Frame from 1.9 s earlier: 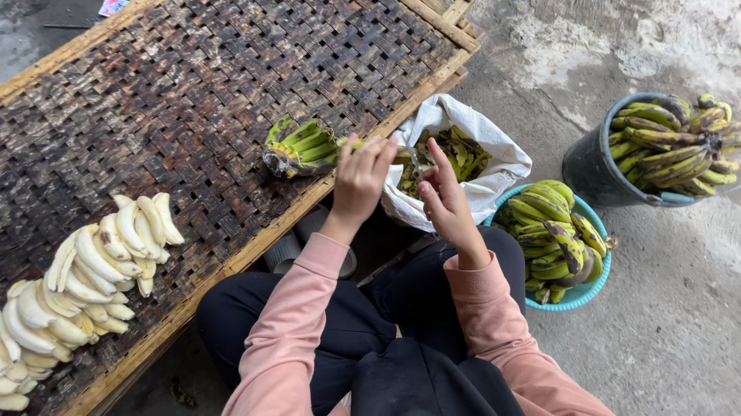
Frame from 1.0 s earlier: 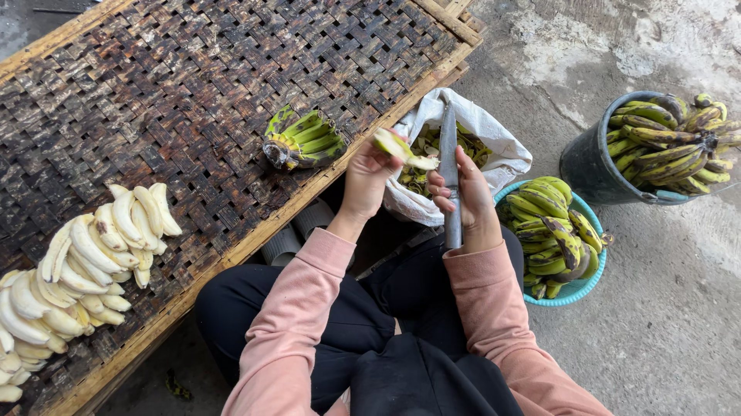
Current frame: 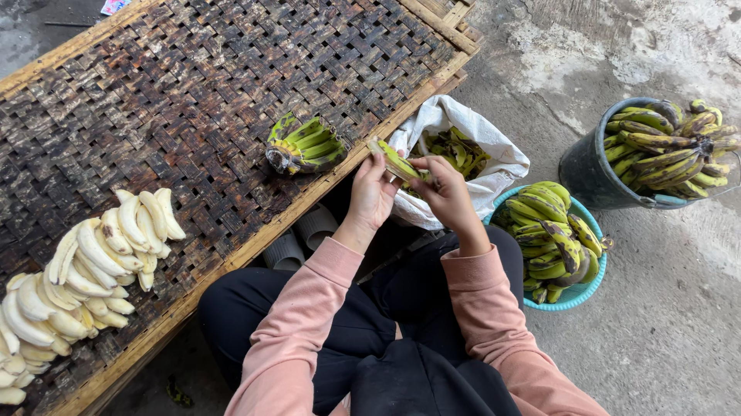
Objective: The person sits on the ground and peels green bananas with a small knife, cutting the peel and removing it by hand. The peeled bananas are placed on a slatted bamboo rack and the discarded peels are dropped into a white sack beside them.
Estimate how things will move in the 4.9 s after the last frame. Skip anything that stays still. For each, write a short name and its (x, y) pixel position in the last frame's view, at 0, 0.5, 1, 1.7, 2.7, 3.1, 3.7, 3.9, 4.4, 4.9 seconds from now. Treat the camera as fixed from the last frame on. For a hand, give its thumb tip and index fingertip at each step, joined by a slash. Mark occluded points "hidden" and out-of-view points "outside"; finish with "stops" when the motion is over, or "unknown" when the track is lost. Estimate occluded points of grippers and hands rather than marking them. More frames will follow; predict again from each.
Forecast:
small knife: (424, 176) (448, 168) (434, 161) (424, 180) (422, 181) (446, 168) (446, 149) (456, 147) (479, 159) (454, 148)
green banana: (397, 163) (406, 164) (409, 169) (411, 183) (404, 172) (387, 168) (583, 255) (625, 316) (430, 147) (427, 148)
left hand: (375, 154)/(388, 145) (391, 161)/(403, 146) (395, 165)/(406, 158) (398, 165)/(434, 196) (395, 165)/(399, 154) (377, 159)/(382, 150) (615, 341)/(684, 349) (610, 370)/(659, 396) (423, 128)/(428, 105) (429, 139)/(430, 128)
right hand: (413, 185)/(415, 160) (431, 165)/(425, 165) (412, 174)/(423, 153) (423, 185)/(425, 170) (403, 179)/(404, 169) (427, 169)/(430, 169) (446, 173)/(455, 153) (455, 164)/(463, 145) (464, 164)/(470, 155) (438, 162)/(441, 162)

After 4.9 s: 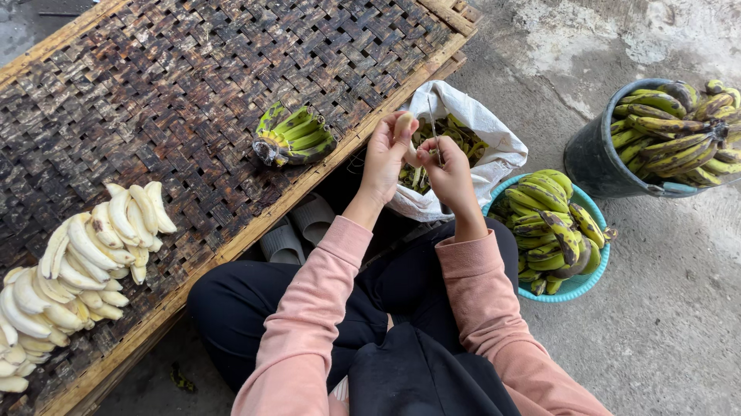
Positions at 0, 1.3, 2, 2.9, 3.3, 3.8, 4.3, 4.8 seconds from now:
small knife: (435, 136) (450, 133) (379, 161) (375, 160) (382, 165) (388, 148) (371, 156) (394, 149)
green banana: (406, 136) (381, 146) (360, 139) (382, 171) (379, 175) (203, 185) outside (1, 295)
left hand: (407, 127)/(409, 115) (368, 120)/(383, 119) (325, 116)/(345, 106) (357, 134)/(373, 131) (360, 148)/(381, 134) (201, 165)/(174, 151) outside (267, 143)/(247, 112)
right hand: (419, 152)/(422, 151) (447, 160)/(450, 156) (396, 188)/(389, 152) (394, 181)/(384, 152) (380, 180)/(378, 146) (394, 166)/(406, 132) (376, 173)/(386, 142) (399, 166)/(411, 134)

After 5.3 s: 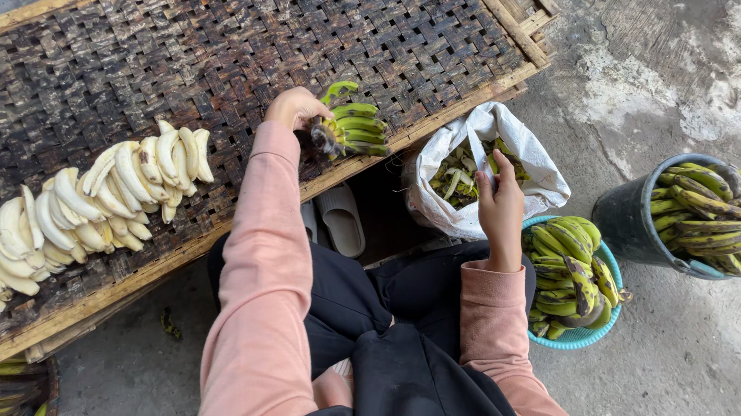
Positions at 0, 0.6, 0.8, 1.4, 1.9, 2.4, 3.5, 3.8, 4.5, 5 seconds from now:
small knife: (480, 158) (472, 159) (470, 152) (460, 158) (466, 173) (472, 187) (450, 169) (507, 178) (498, 171) (452, 168)
small bunch of green bananas: (351, 125) (344, 104) (324, 107) stops
green banana: hidden (284, 78) (311, 50) (444, 159) (440, 161) (371, 116) (426, 159) (435, 194) (433, 166) (430, 166)
left hand: (334, 114)/(331, 107) (295, 58)/(293, 60) (324, 48)/(326, 53) (446, 167)/(451, 149) (435, 164)/(445, 156) (373, 118)/(359, 98) (429, 156)/(440, 147) (433, 189)/(453, 172) (437, 164)/(439, 148) (437, 171)/(437, 157)
right hand: (480, 175)/(498, 153) (471, 176)/(487, 155) (472, 173)/(491, 148) (460, 178)/(474, 154) (485, 164)/(456, 167) (491, 167)/(464, 177) (456, 181)/(457, 154) (513, 158)/(518, 137) (477, 165)/(472, 167) (446, 170)/(450, 168)

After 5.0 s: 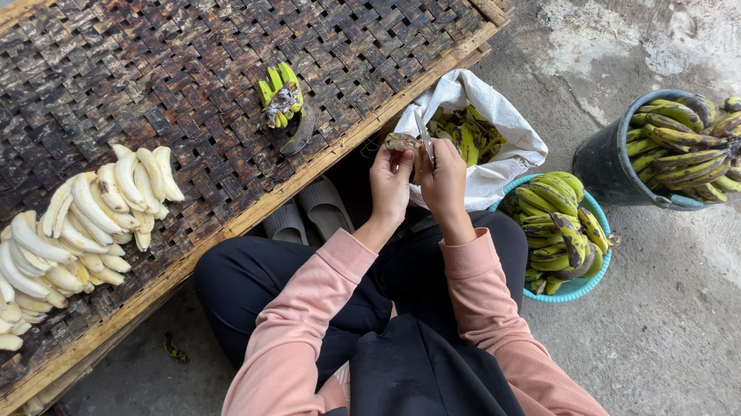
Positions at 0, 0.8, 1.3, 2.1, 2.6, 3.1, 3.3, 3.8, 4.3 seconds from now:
small knife: (426, 144) (469, 138) (434, 150) (470, 135) (468, 137) (536, 138) (528, 149) (508, 144) (489, 142)
green banana: (404, 147) (426, 158) (392, 136) (436, 147) (428, 152) (416, 164) (429, 142) (467, 99) (467, 109)
left hand: (412, 150)/(409, 135) (420, 153)/(430, 144) (406, 145)/(401, 137) (424, 155)/(427, 147) (424, 142)/(429, 136) (423, 144)/(432, 134) (413, 108)/(434, 108) (443, 60)/(461, 53) (443, 60)/(463, 52)
right hand: (421, 148)/(424, 146) (446, 138)/(437, 143) (418, 150)/(421, 148) (447, 149)/(453, 130) (444, 151)/(445, 149) (513, 127)/(510, 127) (518, 128)/(539, 105) (520, 161)/(511, 118) (497, 162)/(497, 124)

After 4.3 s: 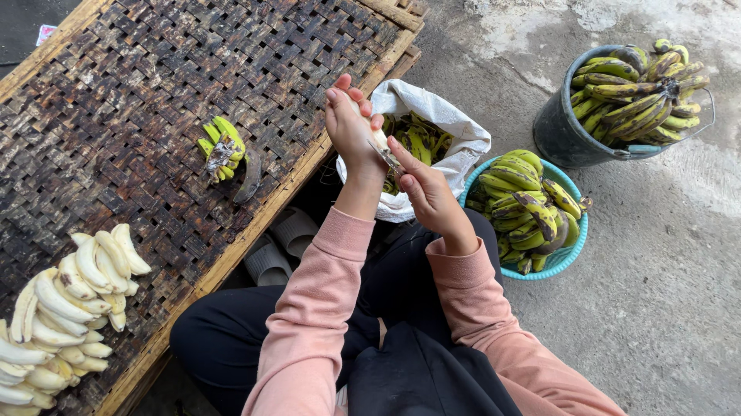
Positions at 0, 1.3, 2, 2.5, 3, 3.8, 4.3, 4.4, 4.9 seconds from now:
small knife: (388, 159) (386, 145) (390, 149) (395, 154) (423, 114) (418, 113) (416, 118) (416, 115) (368, 154)
small bunch of green bananas: (227, 154) (227, 154) (227, 154) (227, 154) (227, 154) (212, 147) (204, 165) stops
green banana: (368, 129) (389, 155) (389, 164) (363, 174) (126, 232) hidden hidden hidden hidden
green banana: hidden hidden hidden hidden hidden hidden (209, 112) (224, 117) (331, 160)
left hand: (328, 90)/(346, 78) (358, 113)/(379, 114) (372, 133)/(388, 126) (339, 147)/(369, 126) (113, 206)/(100, 200) (234, 160)/(236, 123) (227, 117)/(217, 102) (233, 119)/(235, 101) (326, 166)/(332, 147)
right hand: (400, 177)/(392, 139) (399, 172)/(398, 136) (392, 171)/(393, 133) (399, 160)/(393, 130) (422, 141)/(433, 116) (416, 139)/(427, 113) (416, 141)/(424, 115) (415, 141)/(421, 113) (373, 172)/(367, 136)

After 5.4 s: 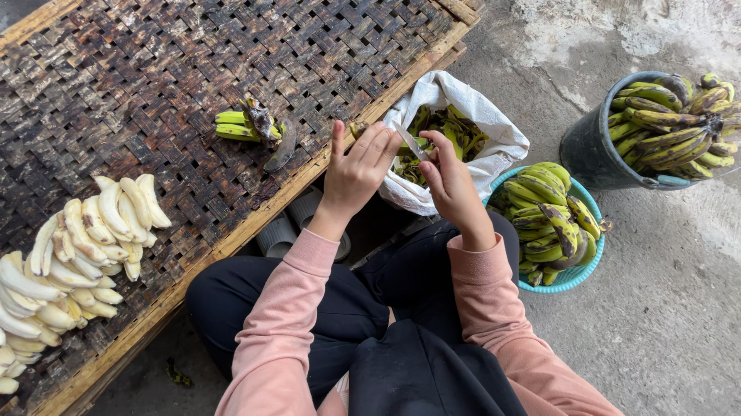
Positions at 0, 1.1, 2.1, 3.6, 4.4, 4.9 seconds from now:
small knife: (415, 147) (452, 156) (459, 160) (471, 146) (484, 147) (483, 145)
green banana: (380, 138) (431, 137) (445, 167) (437, 161) (446, 161) (436, 155)
left hand: (389, 150)/(399, 133) (409, 118)/(433, 124) (435, 150)/(450, 139) (421, 158)/(431, 143) (440, 153)/(441, 145) (426, 152)/(438, 145)
right hand: (422, 162)/(425, 134) (459, 171)/(468, 127) (470, 177)/(462, 149) (453, 150)/(446, 157) (458, 144)/(452, 145) (460, 141)/(459, 140)

